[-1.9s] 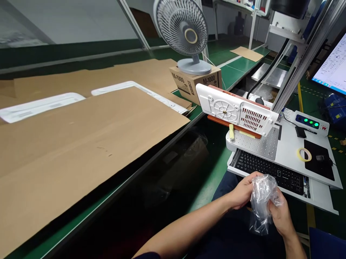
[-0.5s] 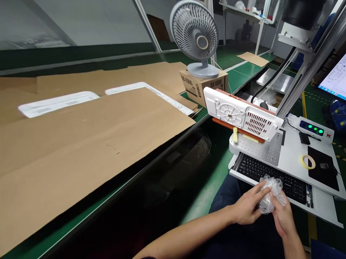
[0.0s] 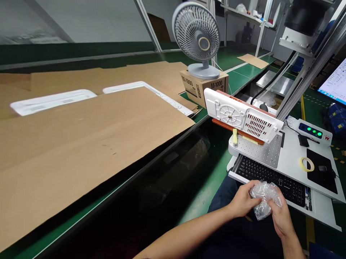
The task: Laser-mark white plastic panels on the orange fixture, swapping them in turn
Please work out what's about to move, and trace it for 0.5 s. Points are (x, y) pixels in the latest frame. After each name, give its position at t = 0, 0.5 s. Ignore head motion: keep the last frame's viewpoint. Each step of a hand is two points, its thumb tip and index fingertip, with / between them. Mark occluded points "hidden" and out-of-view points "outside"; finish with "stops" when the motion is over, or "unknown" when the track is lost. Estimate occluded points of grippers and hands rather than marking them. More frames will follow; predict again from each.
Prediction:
clear plastic bag: (265, 199) (276, 193)
left hand: (261, 200)/(262, 186) (267, 198)/(269, 181)
right hand: (268, 197)/(270, 185) (285, 172)/(286, 186)

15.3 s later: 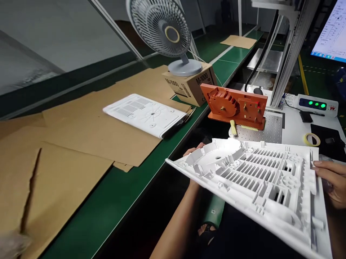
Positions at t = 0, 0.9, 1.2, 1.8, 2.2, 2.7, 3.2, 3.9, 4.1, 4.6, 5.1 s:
clear plastic bag: hidden (276, 165) (277, 160) (279, 158) (280, 164) (310, 204) (306, 222) (297, 196) (299, 196) (299, 193) (299, 192)
white vented plastic panel: (254, 180) (230, 106) (233, 103) (234, 102) (232, 102) (232, 105) stops
left hand: (199, 153)/(198, 152) (204, 105)/(196, 99) (208, 101)/(200, 94) (208, 102)/(198, 95) (209, 102)/(198, 96) (222, 152)/(221, 150) (248, 177)/(243, 168) stops
right hand: (306, 172)/(311, 171) (265, 122)/(269, 128) (266, 117)/(269, 124) (270, 116)/(273, 119) (269, 116)/(272, 117) (302, 160)/(302, 164) (296, 168)/(296, 165) (292, 163)/(293, 169) stops

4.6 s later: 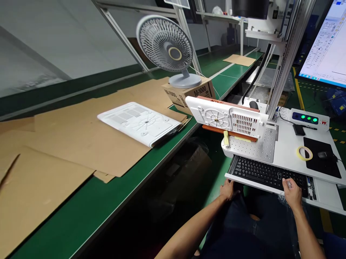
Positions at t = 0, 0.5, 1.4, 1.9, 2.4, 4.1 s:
clear plastic bag: (292, 212) (292, 212) (282, 203) (282, 205) (284, 205) (268, 178)
left hand: (238, 192)/(236, 180) (238, 193)/(236, 180) (236, 190)/(232, 184) (236, 190)/(232, 183) (237, 191)/(235, 179) (204, 111)/(193, 106)
right hand: (283, 179)/(285, 185) (283, 179)/(285, 186) (283, 181)/(283, 186) (283, 182)/(284, 188) (284, 180)/(285, 187) (256, 125)/(263, 125)

